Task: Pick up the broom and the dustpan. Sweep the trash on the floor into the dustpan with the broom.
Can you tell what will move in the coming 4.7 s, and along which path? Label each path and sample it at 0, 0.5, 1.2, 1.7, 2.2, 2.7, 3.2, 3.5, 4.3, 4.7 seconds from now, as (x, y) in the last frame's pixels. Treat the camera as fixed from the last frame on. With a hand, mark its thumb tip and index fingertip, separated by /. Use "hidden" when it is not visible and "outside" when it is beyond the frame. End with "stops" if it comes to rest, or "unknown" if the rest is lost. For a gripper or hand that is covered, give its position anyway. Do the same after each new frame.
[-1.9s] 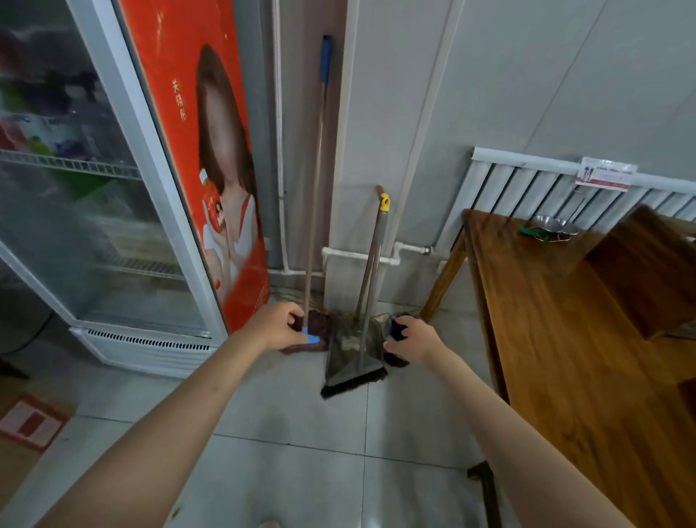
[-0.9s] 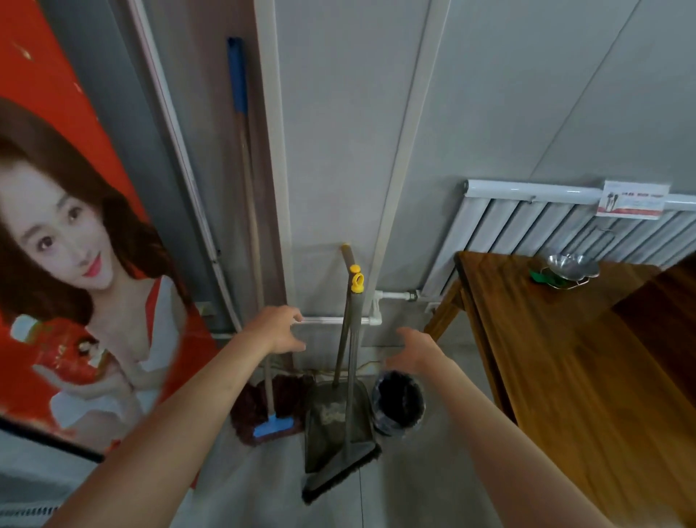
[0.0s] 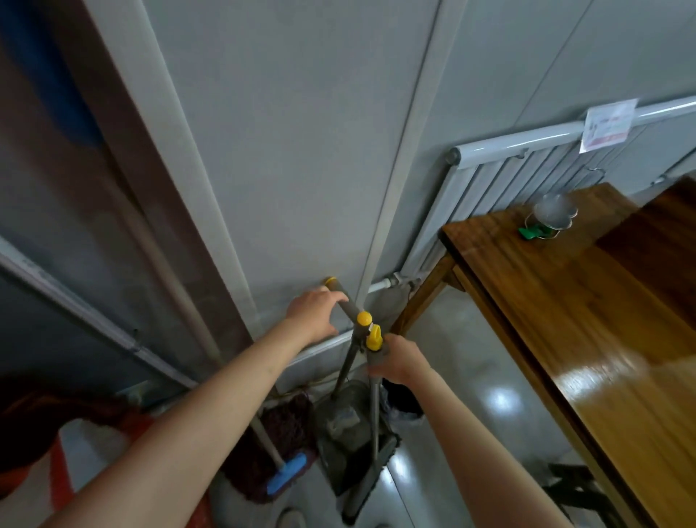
grey broom with yellow tip: (375, 419) (376, 422) (387, 443) (395, 476) (415, 510) outside outside outside outside outside
grey long-handled dustpan: (344, 408) (342, 403) (350, 444) outside outside outside outside outside outside outside
left hand: (337, 328)/(346, 295) (349, 316)/(355, 296) (363, 360)/(369, 340) (409, 476)/(405, 447) outside outside outside outside outside outside
right hand: (370, 368)/(378, 352) (371, 361)/(377, 359) (411, 378)/(401, 401) outside outside outside outside outside outside outside

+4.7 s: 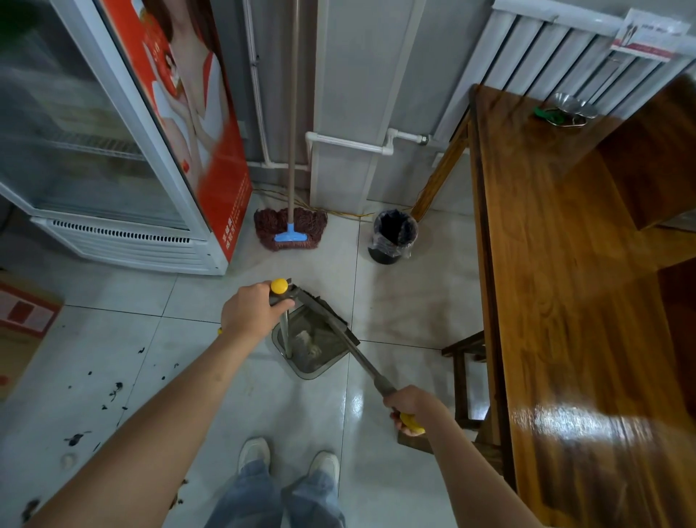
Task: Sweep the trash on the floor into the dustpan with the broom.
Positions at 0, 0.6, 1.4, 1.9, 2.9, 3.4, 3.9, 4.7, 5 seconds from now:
grey broom with yellow tip: (350, 344) (374, 322) (353, 347) (259, 433) outside outside outside outside outside
grey long-handled dustpan: (306, 336) (319, 320) (256, 377) (116, 506) outside outside outside outside outside
left hand: (293, 298)/(276, 297) (302, 281)/(283, 286) (220, 337)/(198, 341) (59, 461)/(34, 466) outside outside outside outside outside
right hand: (387, 406)/(394, 414) (405, 366)/(409, 377) (386, 392)/(395, 406) (295, 485)/(303, 511) outside outside outside outside outside

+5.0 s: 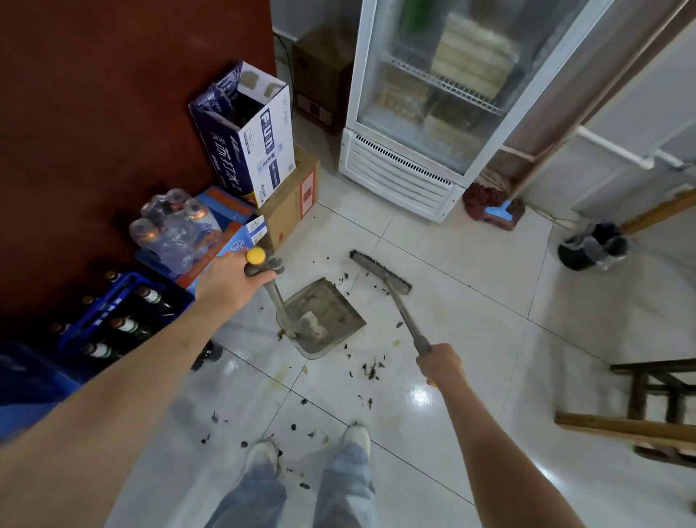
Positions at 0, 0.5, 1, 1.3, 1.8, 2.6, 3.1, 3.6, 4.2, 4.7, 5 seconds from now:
grey broom with yellow tip: (400, 305) (386, 323) (394, 346) (387, 356) (381, 336) (372, 313) (376, 311) (387, 284) (356, 319) (335, 284) (341, 286)
grey long-handled dustpan: (315, 318) (301, 322) (284, 344) (281, 344) (275, 337) (282, 309) (271, 317) (282, 290) (268, 306) (245, 325) (254, 324)
left hand: (276, 270)/(256, 268) (270, 280)/(246, 284) (256, 292)/(231, 295) (255, 290)/(229, 292) (240, 278)/(214, 279) (246, 275)/(220, 277) (243, 273)/(218, 275) (251, 248)/(228, 246) (236, 265)/(213, 264) (207, 288)/(185, 282) (211, 292)/(186, 287)
right hand: (425, 360)/(422, 362) (407, 373)/(409, 378) (411, 396)/(414, 411) (404, 407)/(407, 417) (397, 394)/(399, 402) (395, 358)/(400, 370) (400, 365)/(400, 369) (413, 328)/(416, 338) (385, 370)/(387, 376) (367, 329)/(371, 332) (373, 321)/(379, 325)

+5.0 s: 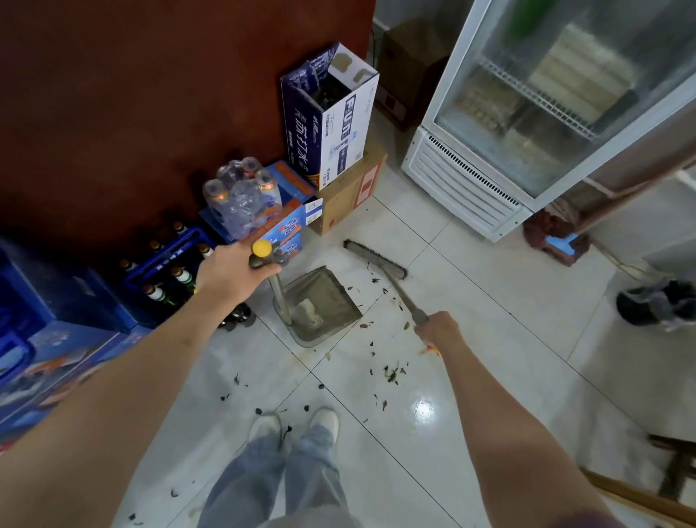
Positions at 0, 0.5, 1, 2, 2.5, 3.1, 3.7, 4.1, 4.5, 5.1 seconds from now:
grey broom with yellow tip: (396, 286) (386, 325) (401, 289) (354, 360) (381, 338) (426, 299) (409, 313) (355, 350) (355, 365) (377, 407)
grey long-handled dustpan: (312, 305) (300, 322) (296, 312) (255, 343) (265, 338) (316, 302) (307, 303) (271, 314) (244, 335) (266, 362)
dark scraps of trash: (386, 363) (386, 363) (386, 363) (373, 378) (382, 357) (382, 357) (382, 357) (367, 356) stops
left hand: (281, 266)/(258, 256) (270, 275)/(246, 272) (265, 264)/(243, 260) (224, 291)/(202, 286) (228, 290)/(206, 287) (277, 259)/(253, 263) (273, 258)/(250, 257) (245, 267)/(222, 264) (229, 290)/(210, 282) (239, 321)/(218, 310)
right hand: (422, 329)/(426, 334) (421, 373)/(425, 383) (425, 330)/(425, 339) (385, 413)/(385, 428) (400, 399)/(402, 405) (447, 344)/(443, 349) (432, 360)/(428, 363) (368, 408)/(370, 417) (362, 425)/(362, 442) (376, 466)/(371, 476)

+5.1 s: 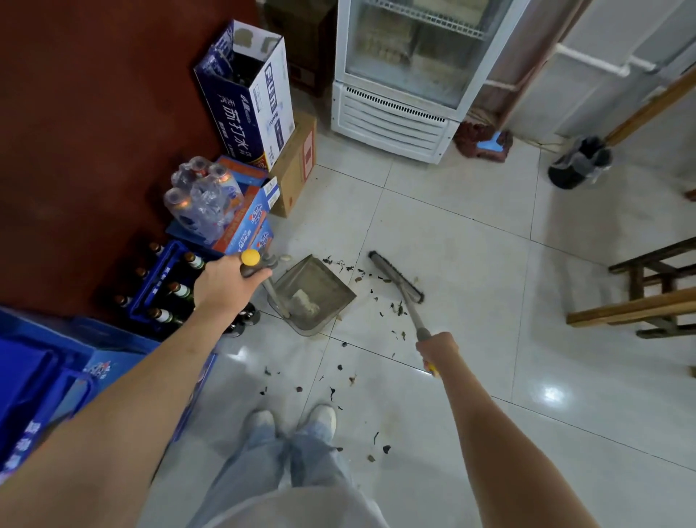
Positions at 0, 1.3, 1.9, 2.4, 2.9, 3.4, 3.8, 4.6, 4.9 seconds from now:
grey broom with yellow tip: (408, 300) (369, 335) (416, 310) (414, 289) (419, 268) (401, 292) (394, 299) (346, 333) (340, 329)
grey long-handled dustpan: (308, 295) (272, 335) (311, 302) (327, 288) (324, 281) (322, 281) (314, 290) (262, 320) (238, 344)
dark scraps of trash: (375, 288) (352, 293) (362, 291) (364, 281) (359, 276) (360, 276) (358, 281) (323, 292) (318, 304)
left hand: (272, 269)/(248, 271) (248, 301)/(224, 299) (289, 271)/(264, 273) (296, 253)/(270, 254) (291, 243)/(268, 242) (287, 249)/(265, 251) (286, 251)/(263, 254) (230, 299)/(209, 305) (206, 305)/(183, 309)
right hand: (426, 344)/(426, 349) (384, 380)/(391, 385) (433, 351)/(431, 362) (440, 341)/(440, 345) (440, 316)/(438, 324) (426, 343)/(428, 348) (423, 365)/(421, 370) (372, 386)/(374, 398) (367, 382)/(369, 394)

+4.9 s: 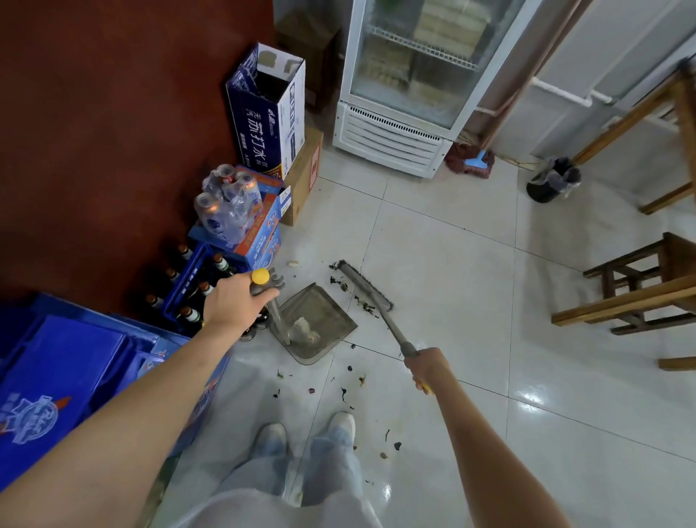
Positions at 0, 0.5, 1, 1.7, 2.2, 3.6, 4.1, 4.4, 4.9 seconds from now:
grey broom with yellow tip: (385, 315) (398, 278) (394, 278) (380, 351) (368, 313) (378, 346) (397, 348) (396, 351) (395, 384)
grey long-handled dustpan: (308, 323) (330, 311) (337, 311) (304, 380) (299, 385) (301, 379) (299, 395) (300, 391) (297, 400)
dark scraps of trash: (355, 296) (369, 289) (374, 290) (355, 343) (357, 339) (365, 339) (355, 351) (354, 345) (348, 363)
left hand: (280, 289)/(257, 293) (299, 282)/(280, 289) (301, 288)/(283, 298) (280, 353)/(259, 358) (268, 357)/(249, 369) (261, 352)/(244, 363) (264, 365)/(245, 372) (269, 364)/(246, 371) (267, 362)/(245, 366)
right hand: (412, 360)/(415, 370) (424, 307)/(431, 314) (427, 303)/(433, 306) (417, 373)/(429, 388) (408, 340)/(412, 348) (432, 382)/(439, 390) (443, 397)/(447, 405) (429, 390)/(435, 399) (436, 439)/(439, 452)

